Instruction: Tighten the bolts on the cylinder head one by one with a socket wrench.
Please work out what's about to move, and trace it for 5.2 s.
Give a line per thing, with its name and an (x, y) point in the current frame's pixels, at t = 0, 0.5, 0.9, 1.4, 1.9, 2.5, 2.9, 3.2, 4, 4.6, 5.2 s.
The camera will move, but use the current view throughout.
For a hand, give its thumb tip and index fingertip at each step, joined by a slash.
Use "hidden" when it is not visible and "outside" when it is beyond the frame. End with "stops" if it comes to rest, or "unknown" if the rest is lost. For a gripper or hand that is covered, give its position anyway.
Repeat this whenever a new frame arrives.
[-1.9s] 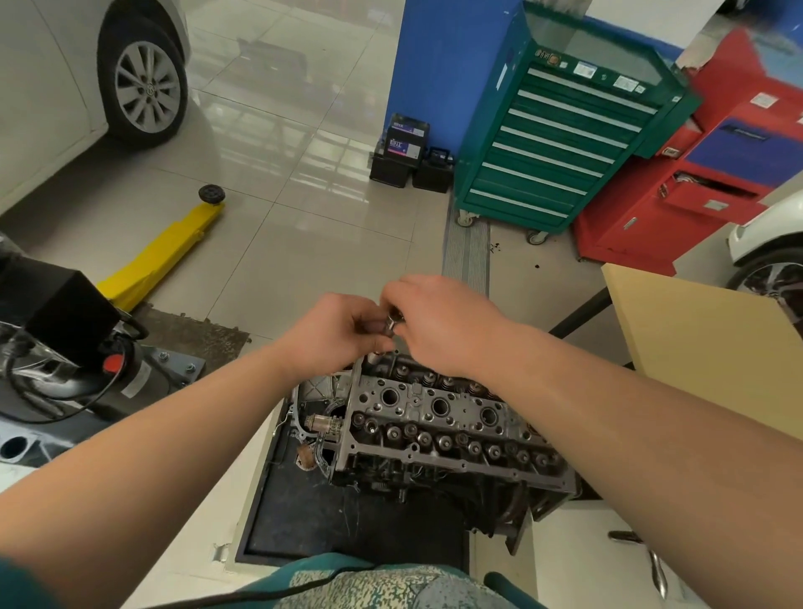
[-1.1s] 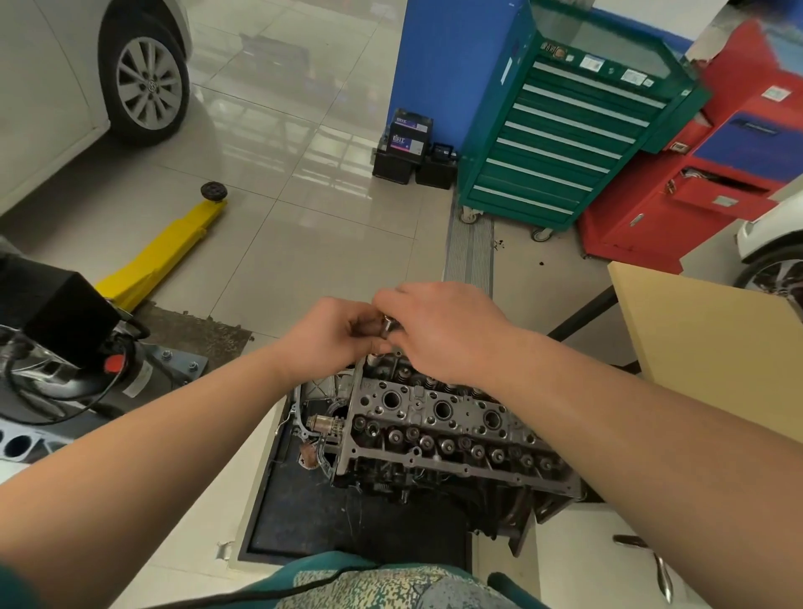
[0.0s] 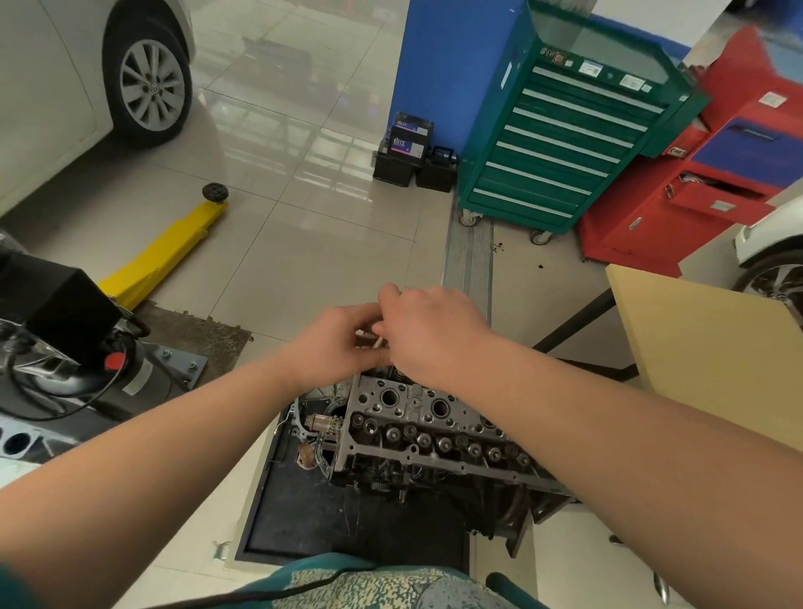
chrome socket wrench extension: (379, 339) (379, 344) (380, 340) (376, 336) (378, 337) (379, 337) (379, 332) (385, 335) (374, 393) (372, 394) (381, 380)
left hand: (394, 353)/(399, 342) (393, 362)/(399, 343) (388, 355)/(391, 339) (379, 352)/(375, 354) (380, 355)/(383, 354) (382, 357)/(384, 346) (373, 348)/(382, 350) (381, 359)/(391, 350) (372, 403)/(376, 390) (371, 408)/(376, 399) (360, 405)/(376, 415)
right hand: (376, 319)/(393, 309) (377, 315)/(401, 309) (390, 325)/(396, 307) (370, 324)/(390, 317) (369, 315)/(397, 314) (359, 315)/(399, 321) (372, 320)/(385, 307) (382, 311)/(384, 294) (370, 380)/(370, 357) (372, 390)/(377, 370) (353, 394)/(384, 361)

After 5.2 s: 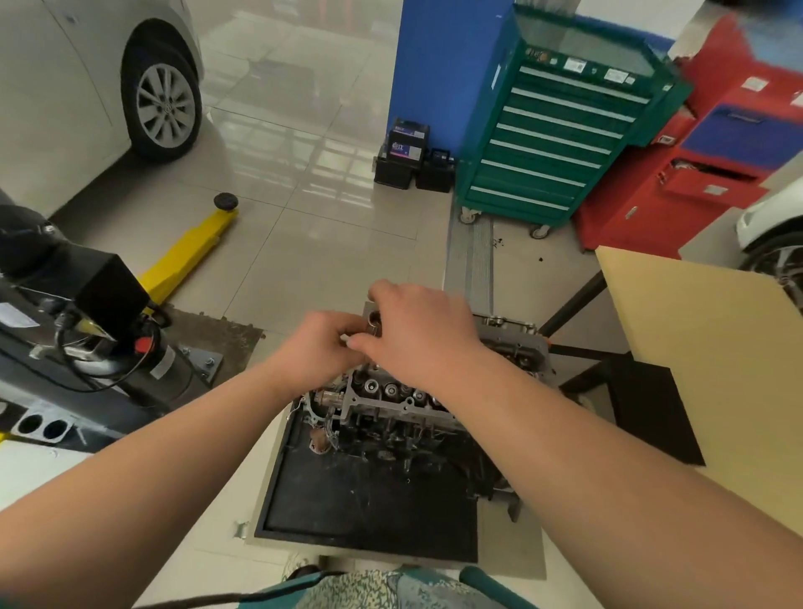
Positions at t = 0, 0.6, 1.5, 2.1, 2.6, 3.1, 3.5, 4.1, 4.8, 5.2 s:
left hand: (358, 353)/(371, 355) (367, 348)/(367, 348) (367, 349)/(370, 340) (368, 353)/(354, 350) (369, 353)/(378, 343) (375, 363)/(367, 356) (370, 356)/(351, 351) (372, 357)/(357, 354) (371, 351)/(358, 353) (370, 351)/(361, 355)
right hand: (349, 331)/(375, 307) (353, 318)/(394, 314) (363, 338)/(366, 314) (340, 332)/(369, 308) (365, 327)/(376, 316) (342, 333)/(380, 324) (341, 330)/(370, 313) (342, 325)/(381, 315) (346, 329)/(382, 321) (344, 344)/(368, 321)

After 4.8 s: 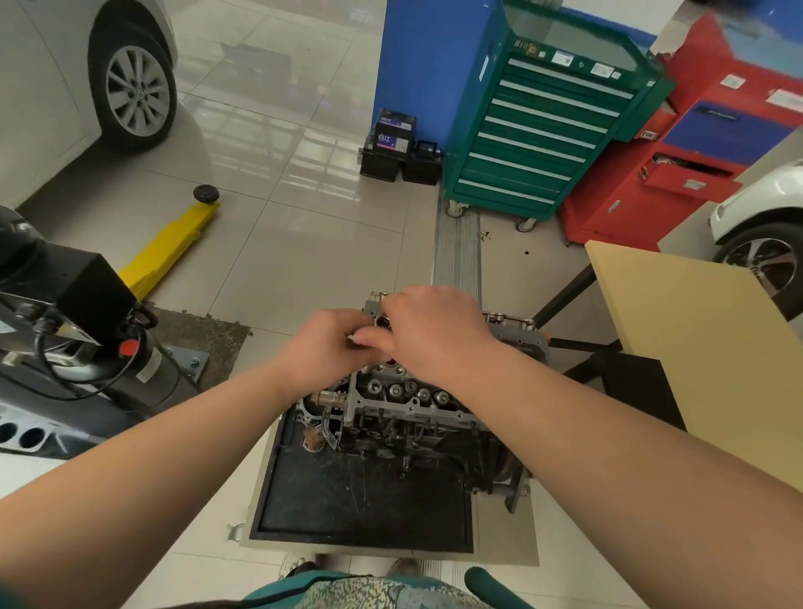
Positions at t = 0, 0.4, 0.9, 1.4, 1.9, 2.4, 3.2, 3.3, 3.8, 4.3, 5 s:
chrome socket wrench extension: (381, 326) (385, 336) (383, 332) (382, 332) (382, 334) (384, 335) (382, 341) (382, 339) (375, 336) (428, 335) (448, 348)
left hand: (379, 354)/(368, 356) (378, 353)/(369, 358) (387, 356)/(393, 339) (372, 357)/(366, 358) (383, 357)/(381, 350) (373, 358)/(372, 352) (380, 360)/(381, 354) (381, 360)/(379, 352) (378, 352)/(365, 355) (418, 360)/(430, 342) (437, 367)/(450, 363)
right hand: (357, 333)/(393, 323) (357, 348)/(379, 323) (376, 336)/(388, 321) (351, 345)/(385, 324) (373, 330)/(390, 316) (355, 343)/(377, 315) (377, 345)/(376, 324) (377, 335)/(386, 319) (369, 332)/(380, 322) (442, 326)/(428, 303) (453, 335)/(450, 316)

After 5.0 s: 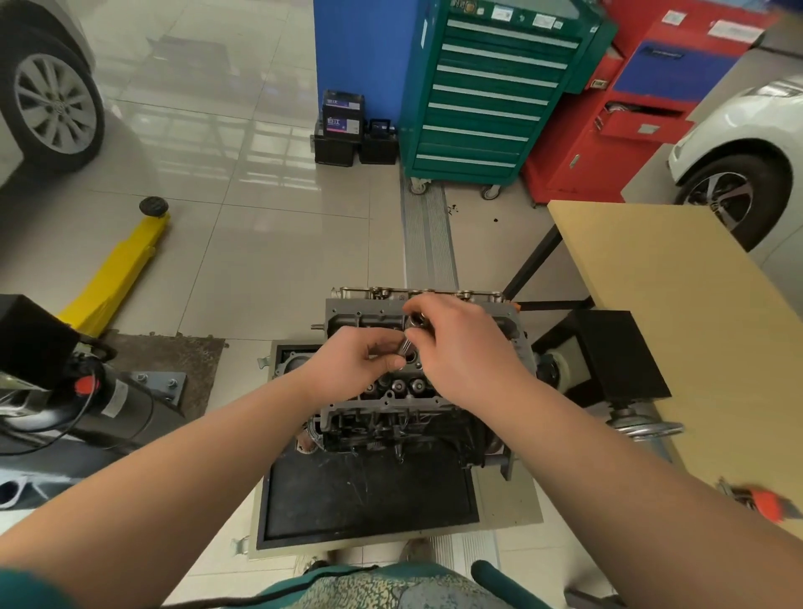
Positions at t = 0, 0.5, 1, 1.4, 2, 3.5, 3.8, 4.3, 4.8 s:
left hand: (402, 359)/(414, 354) (417, 358)/(407, 353) (400, 354)/(382, 356) (412, 355)/(416, 345) (394, 360)/(392, 363) (405, 358)/(408, 350) (402, 355)/(404, 351) (410, 364)/(403, 352) (398, 357)/(392, 352)
right hand: (410, 325)/(405, 306) (388, 324)/(422, 321) (399, 341)/(400, 312) (402, 339)/(409, 322) (385, 350)/(394, 324) (405, 347)/(412, 332) (405, 348)/(402, 329) (383, 337)/(421, 329) (395, 355)/(395, 326)

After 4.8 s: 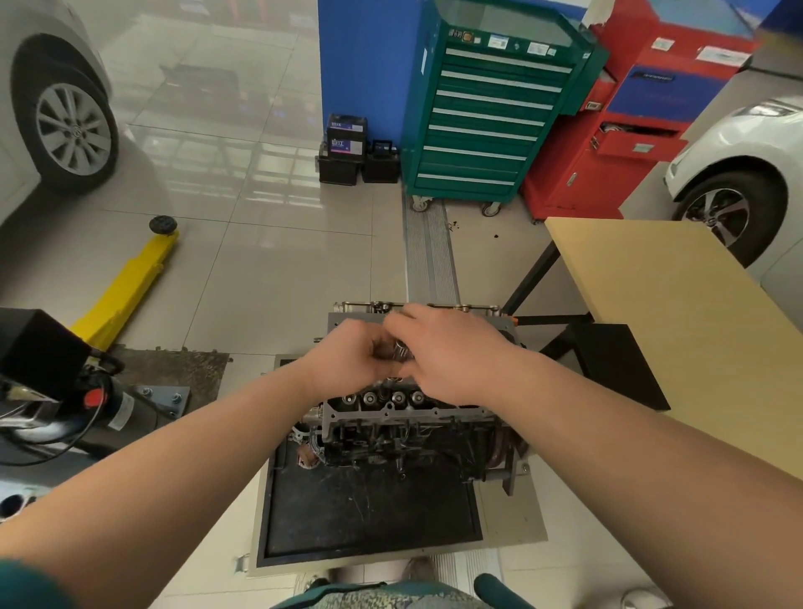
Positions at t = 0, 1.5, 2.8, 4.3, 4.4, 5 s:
left hand: (398, 368)/(392, 364) (404, 373)/(408, 357) (395, 367)/(392, 364) (394, 366)/(386, 370) (403, 374)/(400, 366) (396, 372)/(381, 371)
right hand: (394, 366)/(394, 338) (394, 344)/(414, 336) (384, 360)/(396, 335) (388, 357)/(396, 329) (402, 356)/(401, 335) (405, 358)/(396, 341)

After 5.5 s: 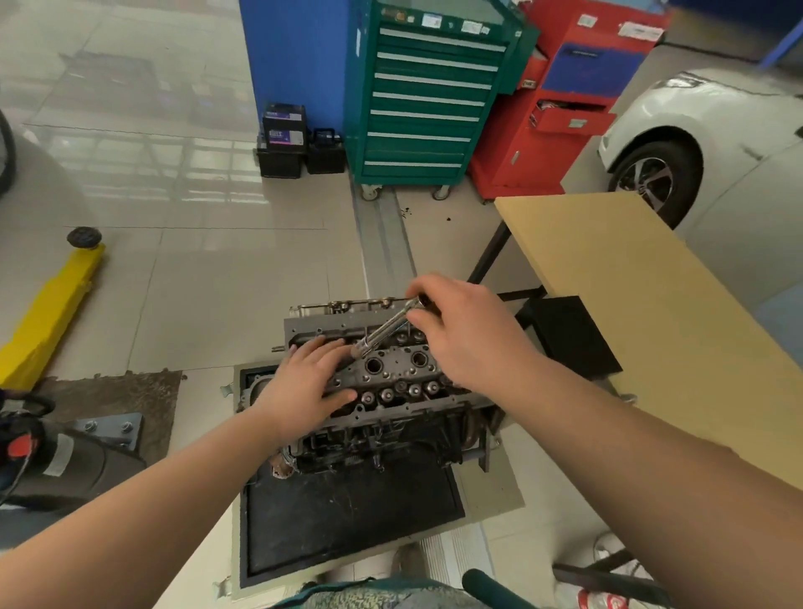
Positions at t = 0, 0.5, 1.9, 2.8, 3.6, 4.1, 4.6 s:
chrome socket wrench extension: (388, 326) (444, 355) (430, 335) (434, 336) (436, 338) (436, 348) (436, 338)
left hand: (356, 389)/(350, 344) (358, 386)/(335, 342) (427, 352)/(436, 344) (444, 365)/(437, 349) (427, 357)/(436, 354) (440, 364)/(441, 349) (437, 359)/(436, 355)
right hand: (410, 308)/(405, 294) (463, 339)/(449, 326) (416, 324)/(435, 314) (412, 325)/(449, 321) (419, 339)/(421, 317) (426, 322)/(438, 312) (414, 340)/(429, 319)

